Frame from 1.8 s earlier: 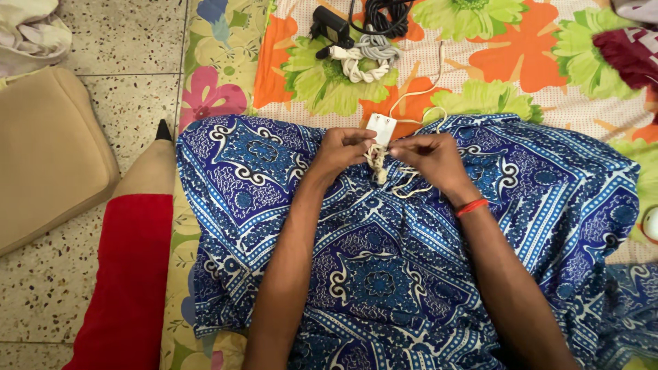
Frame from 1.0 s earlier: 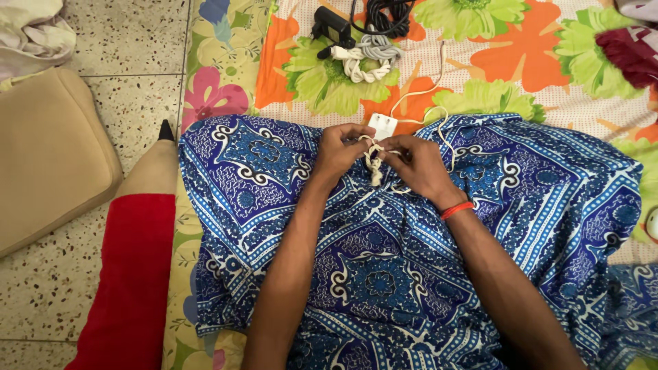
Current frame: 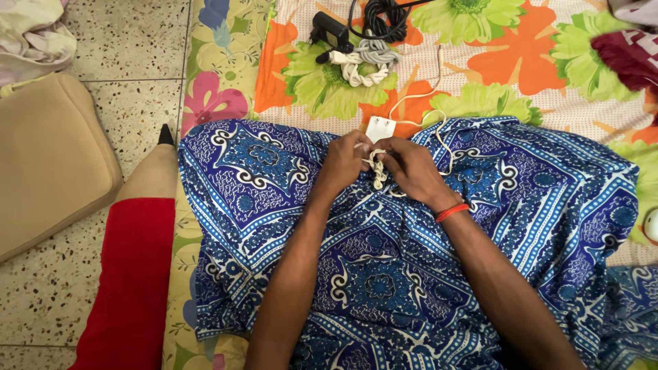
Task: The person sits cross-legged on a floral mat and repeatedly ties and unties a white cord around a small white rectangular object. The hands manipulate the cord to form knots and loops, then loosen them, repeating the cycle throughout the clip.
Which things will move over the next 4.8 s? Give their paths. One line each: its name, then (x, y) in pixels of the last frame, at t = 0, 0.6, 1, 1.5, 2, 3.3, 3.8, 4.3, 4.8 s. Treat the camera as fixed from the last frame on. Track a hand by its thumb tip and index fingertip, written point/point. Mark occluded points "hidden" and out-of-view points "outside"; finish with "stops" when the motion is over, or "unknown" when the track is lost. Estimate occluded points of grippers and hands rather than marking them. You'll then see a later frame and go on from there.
left hand: (365, 145)/(369, 145) (359, 136)/(370, 125) (365, 141)/(369, 139) (324, 122)/(325, 119) (368, 143)/(378, 140) (367, 131)/(361, 131) (364, 130)/(357, 132) (358, 156)/(382, 151) (373, 150)/(377, 154)
right hand: (382, 158)/(379, 149) (385, 157)/(381, 146) (382, 156)/(377, 146) (381, 158)/(377, 146) (385, 156)/(384, 149) (383, 171)/(377, 145) (400, 162)/(398, 157) (432, 125)/(430, 120) (432, 131)/(431, 146)

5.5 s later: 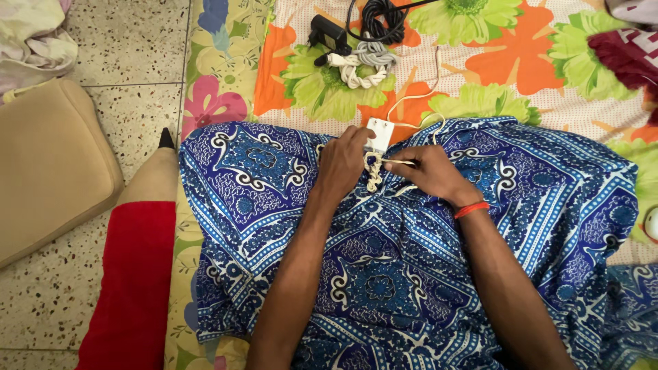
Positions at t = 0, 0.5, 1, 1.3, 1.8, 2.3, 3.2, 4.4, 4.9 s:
left hand: (361, 145)/(370, 135) (361, 151)/(375, 151) (366, 159)/(376, 151) (369, 156)/(375, 151) (366, 145)/(367, 142) (364, 128)/(352, 132) (371, 155)/(379, 144) (351, 135)/(356, 124) (370, 148)/(379, 149)
right hand: (388, 171)/(389, 163) (384, 165)/(384, 158) (384, 159)/(393, 154) (383, 158)/(396, 156) (374, 171)/(376, 142) (378, 169)/(381, 155) (383, 162)/(383, 153) (377, 183)/(376, 150) (383, 165)/(388, 156)

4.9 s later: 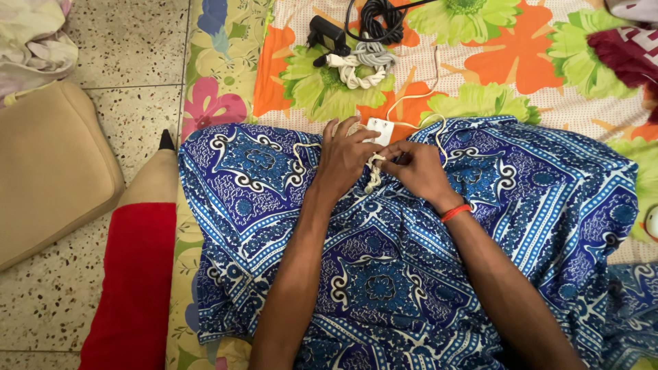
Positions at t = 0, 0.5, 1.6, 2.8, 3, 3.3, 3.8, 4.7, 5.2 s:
left hand: (368, 149)/(378, 150) (369, 142)/(370, 139) (369, 154)/(370, 152) (376, 147)/(365, 140) (375, 150)/(375, 142) (374, 157)/(379, 151) (370, 164)/(380, 142) (369, 153)/(361, 154) (368, 168)/(372, 161)
right hand: (382, 166)/(386, 157) (381, 156)/(387, 145) (381, 159)/(380, 149) (385, 155)/(379, 146) (383, 163)/(384, 140) (381, 164)/(395, 161) (385, 166)/(386, 152) (387, 172)/(384, 165) (378, 179)/(385, 176)

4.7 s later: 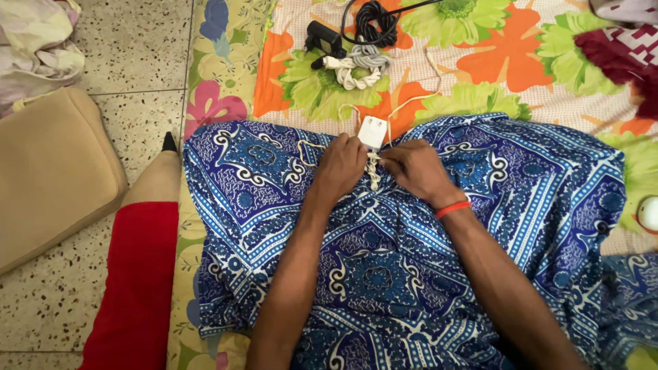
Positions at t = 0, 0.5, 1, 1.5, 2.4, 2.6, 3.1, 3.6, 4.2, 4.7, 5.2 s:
left hand: (366, 147)/(358, 148) (365, 162)/(369, 155) (365, 153)/(366, 147) (370, 146)/(364, 142) (362, 145)/(372, 143) (368, 153)/(378, 144) (372, 155)/(375, 149) (366, 157)/(375, 146) (372, 149)/(366, 142) (370, 151)/(358, 140) (364, 150)/(368, 146)
right hand: (384, 164)/(381, 158) (375, 170)/(382, 168) (398, 156)/(405, 154) (376, 165)/(385, 162) (384, 152)/(392, 150) (385, 152)/(394, 152) (385, 159)/(382, 163) (380, 160)/(378, 155) (385, 159)/(385, 152) (388, 160)/(402, 157) (378, 155)/(398, 158)

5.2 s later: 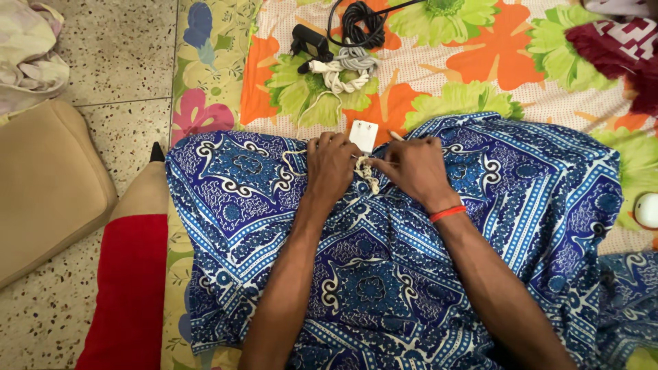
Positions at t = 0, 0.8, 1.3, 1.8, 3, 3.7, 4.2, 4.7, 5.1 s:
white charger with knotted white cord: (363, 159) (346, 148) (356, 160) (357, 164) (356, 162) (355, 158) stops
left hand: (355, 158)/(358, 154) (320, 134)/(322, 131) (348, 152)/(345, 146) (346, 161)/(342, 156) (352, 171)/(352, 160) (352, 170)/(357, 156) (352, 170)/(353, 156) (352, 168)/(350, 153) (329, 140)/(330, 131)
right hand: (369, 164)/(390, 166) (381, 161)/(401, 169) (381, 168)/(383, 162) (380, 154)/(380, 154) (373, 173)/(372, 166) (368, 169)/(370, 160) (370, 171)/(370, 161) (365, 176)/(359, 158) (361, 169)/(365, 160)

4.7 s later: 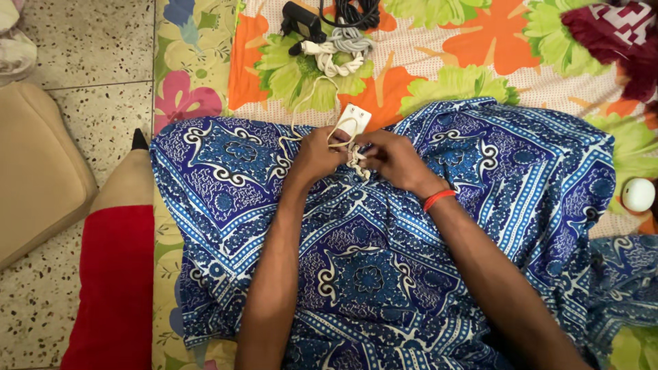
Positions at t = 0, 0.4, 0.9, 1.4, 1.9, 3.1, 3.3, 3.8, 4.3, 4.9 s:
left hand: (348, 155)/(345, 140) (325, 126)/(325, 116) (312, 123)/(286, 90) (355, 141)/(354, 134) (363, 142)/(357, 136) (362, 149)/(360, 144) (362, 147)/(358, 143) (365, 152)/(362, 143) (359, 150)/(367, 141) (348, 146)/(366, 144)
right hand: (361, 163)/(356, 145) (358, 156)/(362, 146) (367, 145)/(368, 140) (369, 142)/(368, 135) (370, 145)/(375, 115) (369, 153)/(368, 136) (372, 150)/(371, 137) (376, 143)/(377, 141) (377, 143)/(374, 140) (386, 144)/(383, 126)

